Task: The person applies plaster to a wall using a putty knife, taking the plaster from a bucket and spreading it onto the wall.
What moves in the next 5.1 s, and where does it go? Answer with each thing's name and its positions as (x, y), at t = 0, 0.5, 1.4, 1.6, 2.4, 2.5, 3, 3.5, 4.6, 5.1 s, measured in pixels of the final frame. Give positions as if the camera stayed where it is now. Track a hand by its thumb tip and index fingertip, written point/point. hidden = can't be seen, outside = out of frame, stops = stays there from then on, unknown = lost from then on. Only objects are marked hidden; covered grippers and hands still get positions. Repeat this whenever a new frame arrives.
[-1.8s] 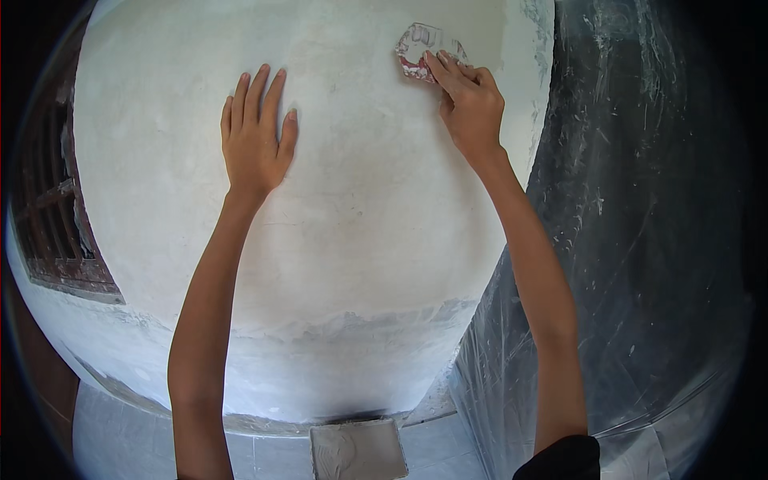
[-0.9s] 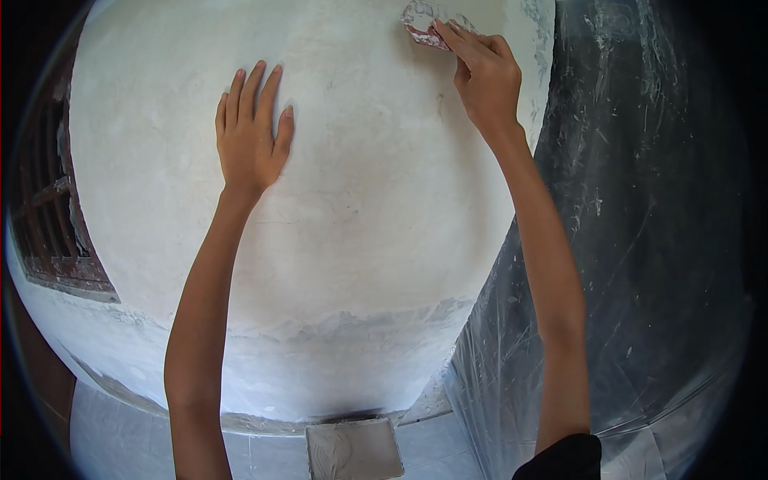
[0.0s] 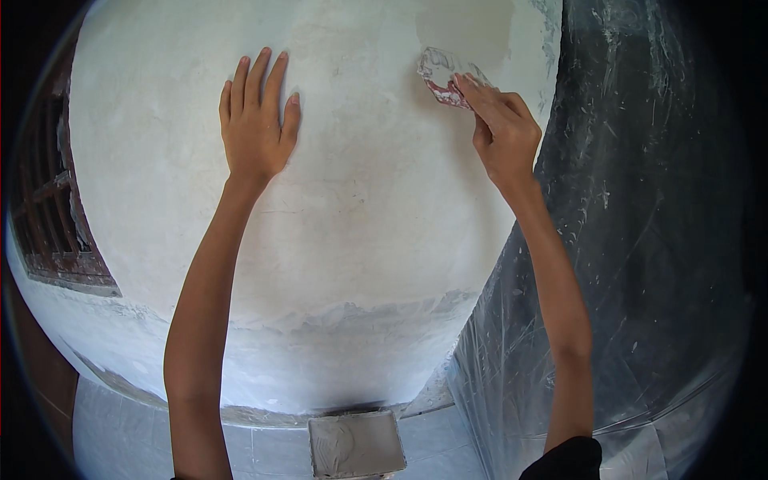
red plaster-covered putty knife: (449, 77) (431, 98) (468, 51) (469, 46) (501, 38) (468, 27) (476, 26) (504, 50) (465, 38) (460, 42)
right hand: (477, 115)/(455, 77) (465, 128)/(440, 93) (481, 57)/(490, 39) (482, 48)/(491, 39) (514, 42)/(524, 36) (491, 33)/(501, 25) (492, 29)/(503, 20) (511, 55)/(528, 44) (494, 41)/(502, 30) (484, 42)/(491, 28)

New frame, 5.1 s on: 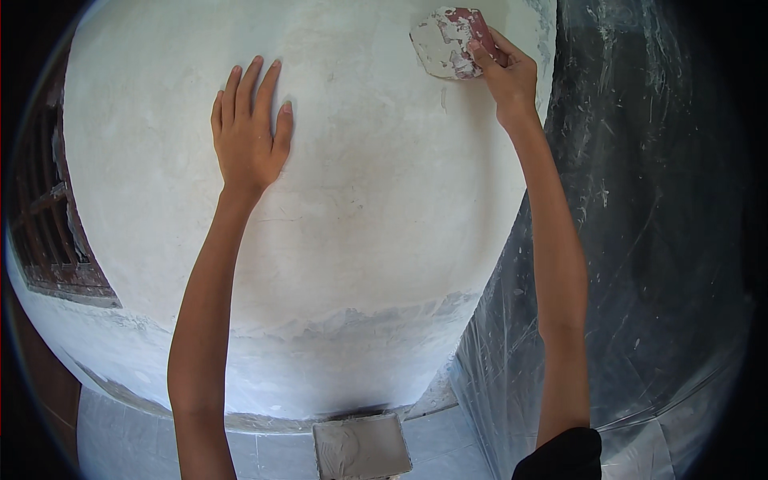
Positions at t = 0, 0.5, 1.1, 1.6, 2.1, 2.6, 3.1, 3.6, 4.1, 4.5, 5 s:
red plaster-covered putty knife: (451, 43) (445, 39) (470, 37) (489, 45) (511, 33) (519, 52) (506, 53) (453, 215) (367, 430) (358, 456) (355, 450)
left hand: (282, 104)/(278, 64) (283, 103)/(281, 64) (283, 105)/(279, 64) (282, 105)/(280, 66) (284, 105)/(280, 66) (282, 105)/(275, 65) (279, 107)/(273, 66) (290, 278)/(278, 240) (296, 431)/(287, 409) (312, 467)/(303, 450) outside/(319, 462)
right hand: (475, 42)/(482, 28) (462, 39)/(472, 23) (486, 41)/(499, 28) (497, 49)/(511, 42) (515, 38)/(527, 33) (531, 58)/(541, 53) (517, 58)/(528, 54) (470, 221)/(476, 206) (373, 432)/(381, 424) (358, 459)/(366, 452) (357, 453)/(360, 445)

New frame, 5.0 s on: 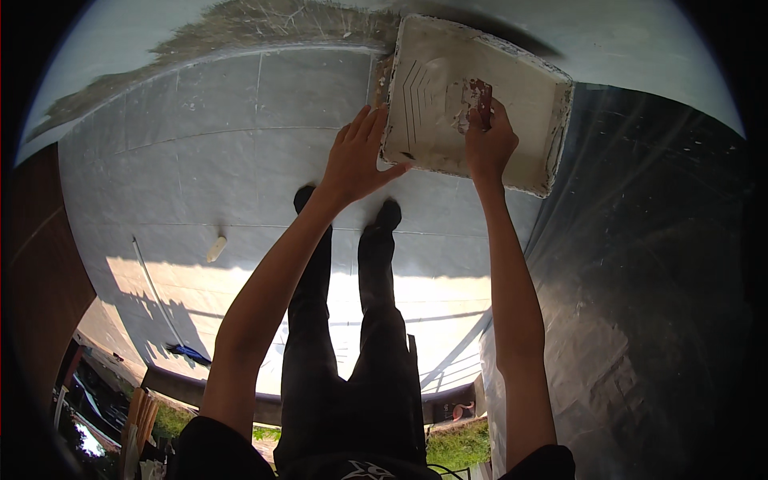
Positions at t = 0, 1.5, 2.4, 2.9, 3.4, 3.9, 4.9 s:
red plaster-covered putty knife: (469, 106) (421, 133) (689, 106) hidden hidden hidden hidden
left hand: (404, 164)/(384, 107) (398, 167)/(384, 104) (418, 62)/outside unknown
right hand: (473, 113)/(483, 99) (429, 126)/(421, 105) (714, 138)/(693, 93) unknown

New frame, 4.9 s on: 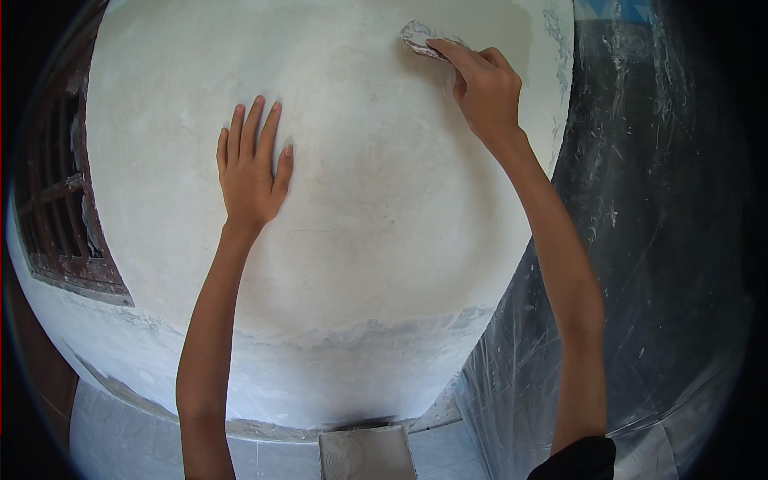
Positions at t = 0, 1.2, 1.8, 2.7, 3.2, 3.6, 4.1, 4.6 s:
red plaster-covered putty knife: (427, 41) (424, 113) (429, 67) (427, 118) (439, 124) (445, 42) (465, 85) (521, 67)
right hand: (464, 68)/(435, 42) (459, 142)/(426, 114) (467, 97)/(434, 59) (461, 135)/(428, 105) (471, 147)/(440, 118) (472, 77)/(448, 44) (478, 93)/(481, 60) (525, 70)/(537, 65)

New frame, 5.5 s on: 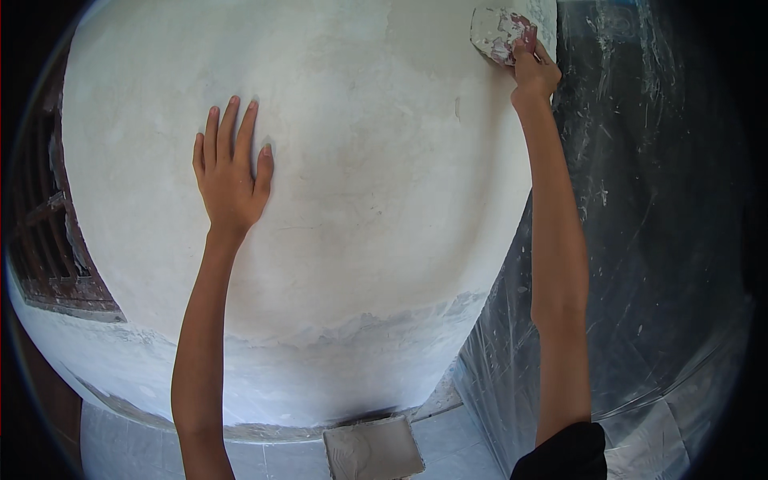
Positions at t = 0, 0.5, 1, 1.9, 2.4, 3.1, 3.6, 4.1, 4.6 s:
red plaster-covered putty knife: (502, 35) (517, 37) (518, 53) (517, 54) (523, 42) (444, 15) (470, 49) (476, 56) (486, 52)
right hand: (511, 40)/(520, 35) (520, 37)/(531, 33) (522, 61)/(533, 55) (527, 59)/(539, 55) (528, 45)/(538, 42) (470, 15)/(479, 6) (483, 56)/(497, 45) (483, 63)/(494, 51) (499, 55)/(513, 48)

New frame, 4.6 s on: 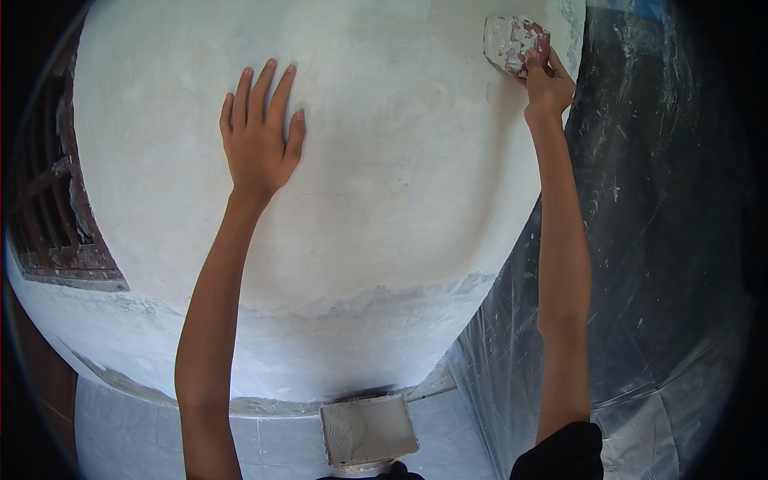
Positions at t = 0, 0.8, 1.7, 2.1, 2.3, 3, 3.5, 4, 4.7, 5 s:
red plaster-covered putty knife: (515, 46) (526, 100) (387, 365) (369, 436) (366, 443) (347, 453) (344, 456) (345, 454) (360, 415) (373, 361)
right hand: (527, 50)/(540, 46) (540, 111)/(548, 104) (397, 365)/(400, 354) (373, 436)/(375, 428) (370, 444)/(371, 437) (356, 452)/(350, 447) (348, 452)/(343, 448) (345, 448)/(337, 440) (365, 412)/(363, 405) (384, 362)/(381, 352)

